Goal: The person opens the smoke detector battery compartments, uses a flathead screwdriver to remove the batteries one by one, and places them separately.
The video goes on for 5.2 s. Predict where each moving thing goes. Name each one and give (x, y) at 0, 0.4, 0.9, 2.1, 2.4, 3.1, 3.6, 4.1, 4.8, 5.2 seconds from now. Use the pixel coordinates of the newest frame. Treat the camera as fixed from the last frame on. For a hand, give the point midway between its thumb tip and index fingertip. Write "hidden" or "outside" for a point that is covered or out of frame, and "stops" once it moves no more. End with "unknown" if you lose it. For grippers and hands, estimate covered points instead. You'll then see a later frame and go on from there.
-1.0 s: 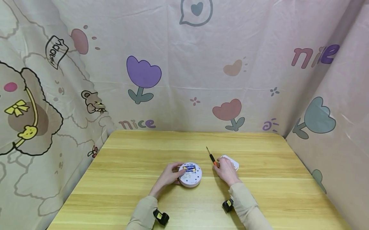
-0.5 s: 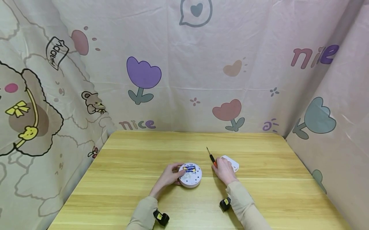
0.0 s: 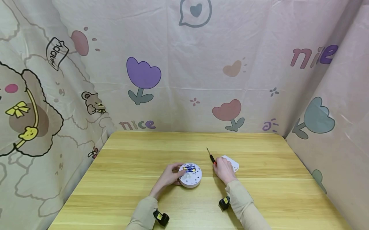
orange and black screwdriver: (213, 159) (212, 159) (211, 158) (213, 158) (213, 159) (211, 161) (211, 163) (208, 163) (204, 162) (203, 162)
right hand: (213, 167) (212, 166) (210, 164) (213, 160) (212, 160) (210, 163) (209, 165) (206, 164) (201, 164) (200, 164)

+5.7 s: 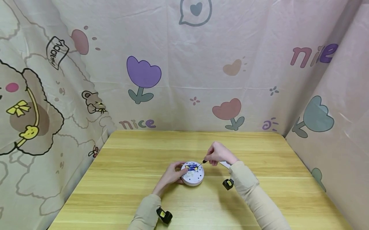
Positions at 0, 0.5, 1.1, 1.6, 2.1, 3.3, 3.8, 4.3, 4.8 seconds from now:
right hand: (202, 162) (204, 162) (207, 162) (207, 163) (204, 164) (207, 163) (208, 164) stops

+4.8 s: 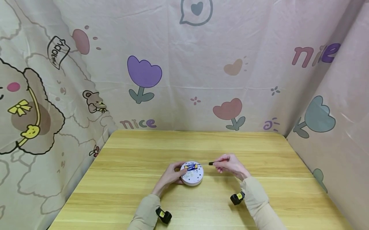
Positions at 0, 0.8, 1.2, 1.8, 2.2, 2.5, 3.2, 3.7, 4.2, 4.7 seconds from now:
right hand: (211, 166) (212, 168) (212, 169) (214, 170) (215, 170) (215, 168) stops

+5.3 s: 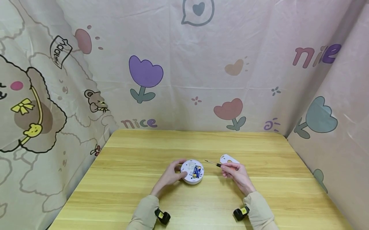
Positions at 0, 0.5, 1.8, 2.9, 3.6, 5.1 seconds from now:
right hand: (219, 168) (219, 169) (220, 169) (220, 170) (220, 170) (212, 170)

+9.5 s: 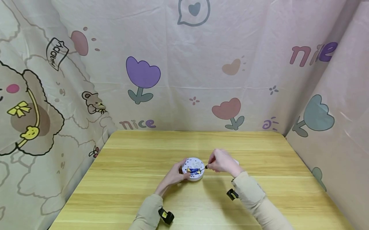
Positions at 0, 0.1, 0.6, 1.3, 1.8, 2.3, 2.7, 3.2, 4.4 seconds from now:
orange and black screwdriver: (208, 166) (208, 166) (210, 165) (213, 165) (215, 166) (215, 165) (217, 164) (219, 159) (218, 164)
right hand: (205, 169) (205, 169) (208, 167) (212, 167) (214, 168) (215, 167) (216, 167) (218, 162) (216, 168)

